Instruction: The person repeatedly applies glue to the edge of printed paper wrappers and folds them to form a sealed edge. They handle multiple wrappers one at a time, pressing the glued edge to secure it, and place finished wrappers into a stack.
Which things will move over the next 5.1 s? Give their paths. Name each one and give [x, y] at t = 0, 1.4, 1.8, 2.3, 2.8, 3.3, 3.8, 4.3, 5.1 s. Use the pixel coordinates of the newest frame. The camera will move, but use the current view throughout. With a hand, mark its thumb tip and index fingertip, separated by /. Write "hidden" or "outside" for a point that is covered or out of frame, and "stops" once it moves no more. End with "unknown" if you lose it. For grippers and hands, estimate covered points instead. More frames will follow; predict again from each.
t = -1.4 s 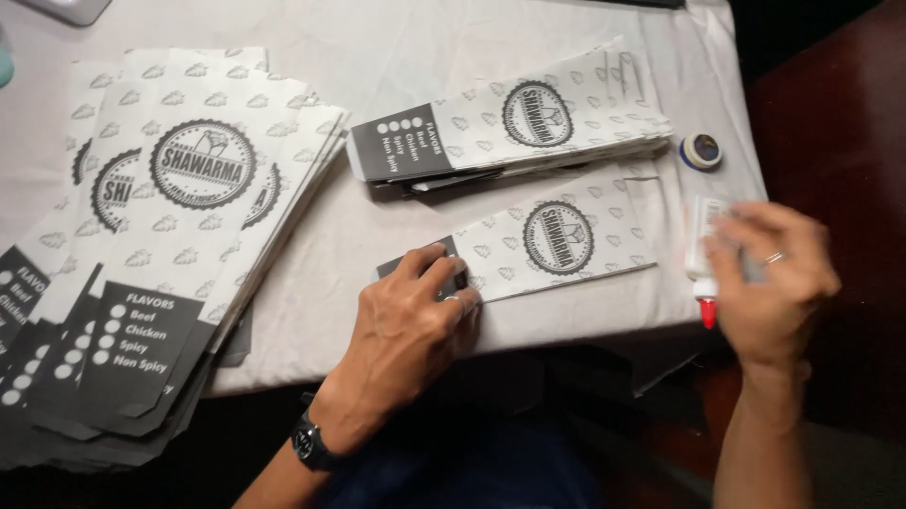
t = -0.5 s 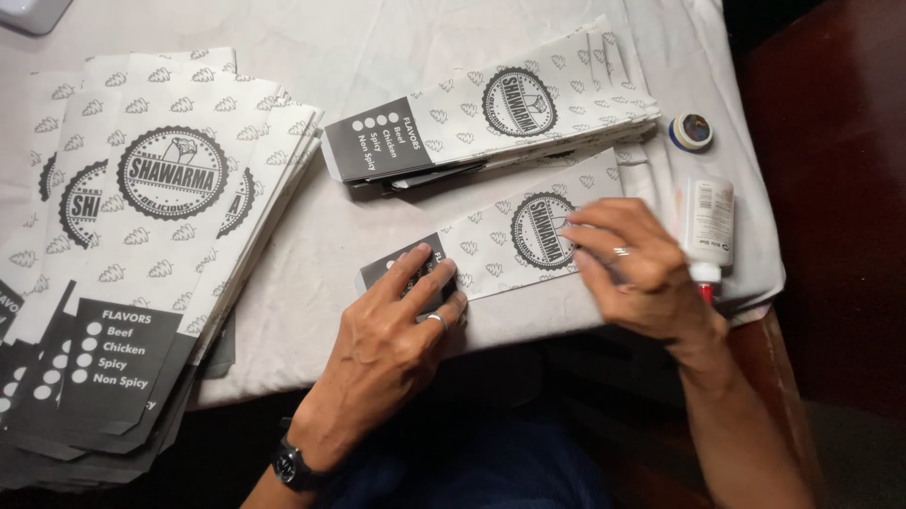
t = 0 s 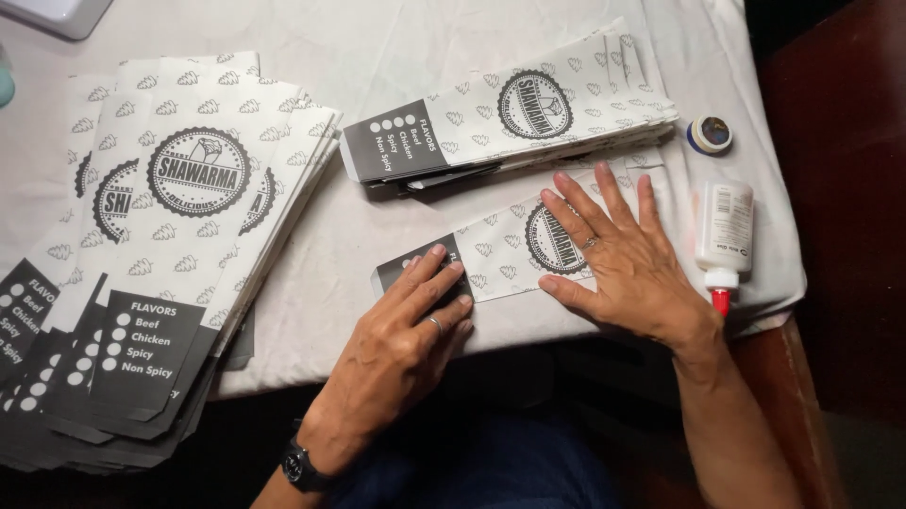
white glue bottle with red tip: [723, 240] [723, 240] [723, 240] [768, 232] [691, 258] [726, 252] [488, 284] [745, 221] [715, 213]
printed shawarma paper wrapper: [521, 249] [513, 348] [202, 247] [192, 215] stops
printed shawarma paper wrapper: [498, 116] [502, 119] [521, 242] [520, 242] [524, 215] [516, 211] [507, 203] [513, 239] [511, 235]
left hand: [472, 319]/[470, 301] [428, 337]/[422, 293] [178, 241]/[130, 198] [427, 290]/[466, 275] [436, 238]/[424, 237] [435, 230]/[423, 236] [432, 222]/[428, 228] [460, 291]/[444, 292] [449, 286]/[451, 290]
right hand: [541, 286]/[546, 193] [576, 158]/[566, 117] [589, 266]/[571, 248] [755, 246]/[770, 231] [685, 278]/[774, 260] [718, 265]/[809, 261] [481, 300]/[513, 271] [748, 214]/[795, 204] [606, 260]/[600, 259]

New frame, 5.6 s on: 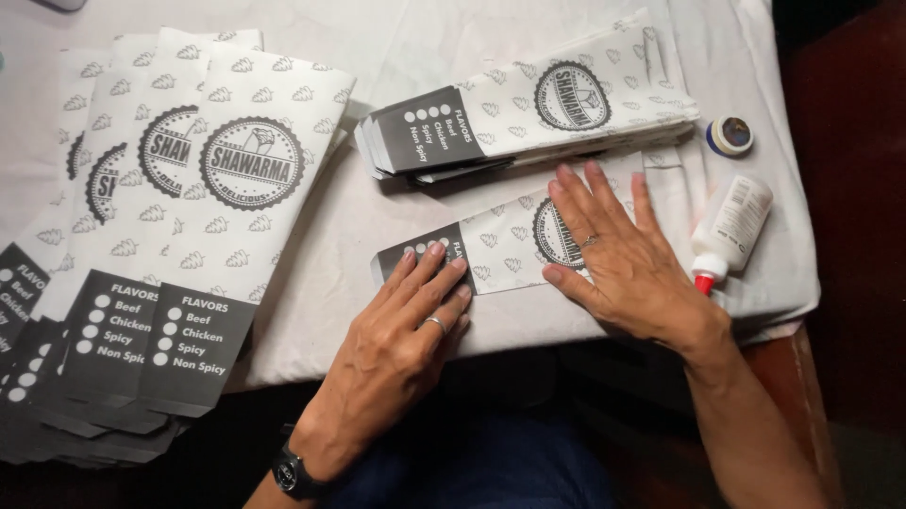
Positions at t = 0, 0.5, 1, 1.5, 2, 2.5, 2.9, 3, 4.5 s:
white glue bottle with red tip: [729, 230] [729, 230] [729, 230] [729, 230] [729, 230] [734, 222] [800, 274] [774, 275] [565, 266]
printed shawarma paper wrapper: [529, 240] [530, 234] [531, 247] [525, 306] [277, 226] [241, 234] stops
printed shawarma paper wrapper: [531, 109] [531, 109] [531, 109] [516, 92] [541, 204] [537, 243] [533, 240] [534, 238] [526, 226]
left hand: [461, 313]/[464, 294] [494, 270]/[462, 208] [442, 298]/[410, 225] [501, 330]/[529, 311] [209, 252]/[145, 181] [458, 295]/[459, 267] [468, 273]/[478, 270] [462, 260]/[470, 265] [478, 240]/[469, 233]
right hand: [544, 270]/[550, 180] [544, 275]/[555, 179] [568, 231]/[648, 142] [568, 140]/[563, 74] [604, 234]/[576, 210] [722, 229]/[779, 189] [805, 287]/[865, 271] [779, 289]/[856, 271] [569, 280]/[597, 249]

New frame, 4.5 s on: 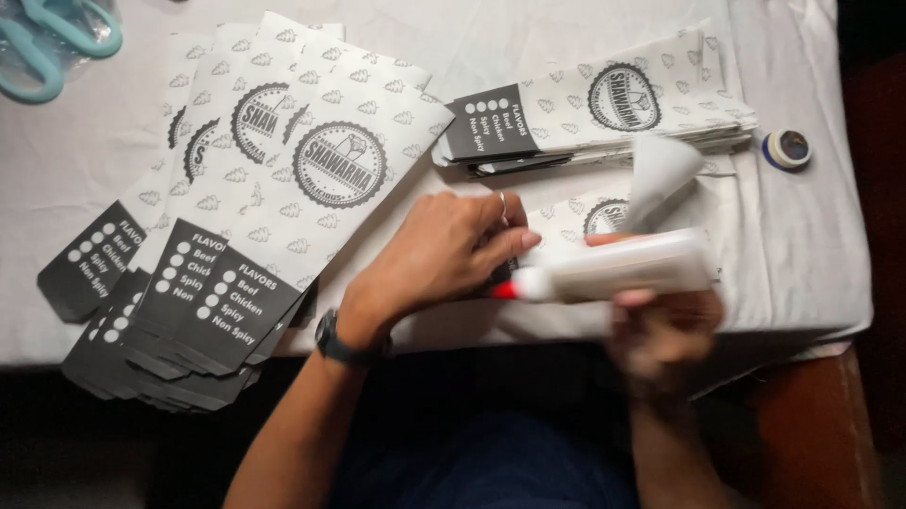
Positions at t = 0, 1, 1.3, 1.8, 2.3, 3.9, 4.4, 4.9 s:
white glue bottle with red tip: [612, 270] [793, 241] [793, 241] [793, 241] [793, 241] [777, 253] [791, 276] [823, 264]
printed shawarma paper wrapper: [578, 226] [586, 238] [588, 240] [584, 242] [586, 237] [274, 203] stops
printed shawarma paper wrapper: [585, 107] [585, 107] [585, 107] [585, 107] [585, 107] [589, 237] [578, 237] [585, 218]
left hand: [528, 238]/[518, 233] [515, 284]/[530, 287] [497, 291]/[528, 291] [508, 290]/[467, 300] [551, 286]/[507, 209] [483, 266]/[478, 239] [493, 244]/[492, 251] [497, 223]/[479, 227]
right hand: [612, 287]/[643, 258] [661, 275]/[661, 274] [645, 269]/[650, 251] [596, 286]/[611, 191] [607, 290]/[673, 168] [785, 247]/[826, 226] [796, 290]/[858, 272] [825, 274]/[895, 265]

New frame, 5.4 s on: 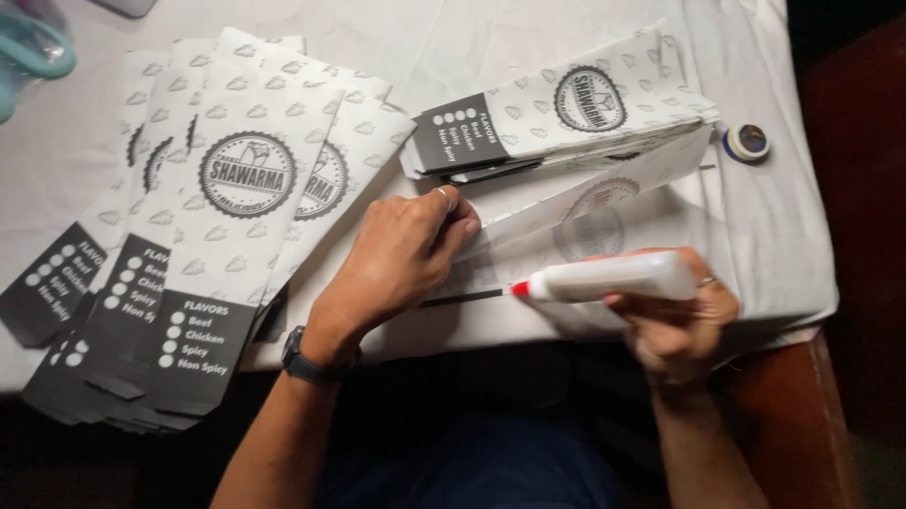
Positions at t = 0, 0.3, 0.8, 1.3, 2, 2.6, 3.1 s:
white glue bottle with red tip: [609, 279] [503, 277] [732, 246] [757, 236] stops
printed shawarma paper wrapper: [558, 209] [559, 198] [548, 244] [547, 240] [544, 250] [537, 252] [526, 282]
left hand: [467, 220]/[459, 227] [466, 231]/[458, 233] [487, 292]/[488, 288] [475, 289]/[485, 291] [510, 302]/[465, 296] [511, 294]/[481, 227] [505, 335]/[490, 273]
right hand: [618, 304]/[639, 266] [501, 297]/[519, 260] [742, 233]/[789, 207] [642, 264]/[637, 263] [568, 281]/[587, 195] [527, 339]/[579, 194] [612, 231]/[644, 178]

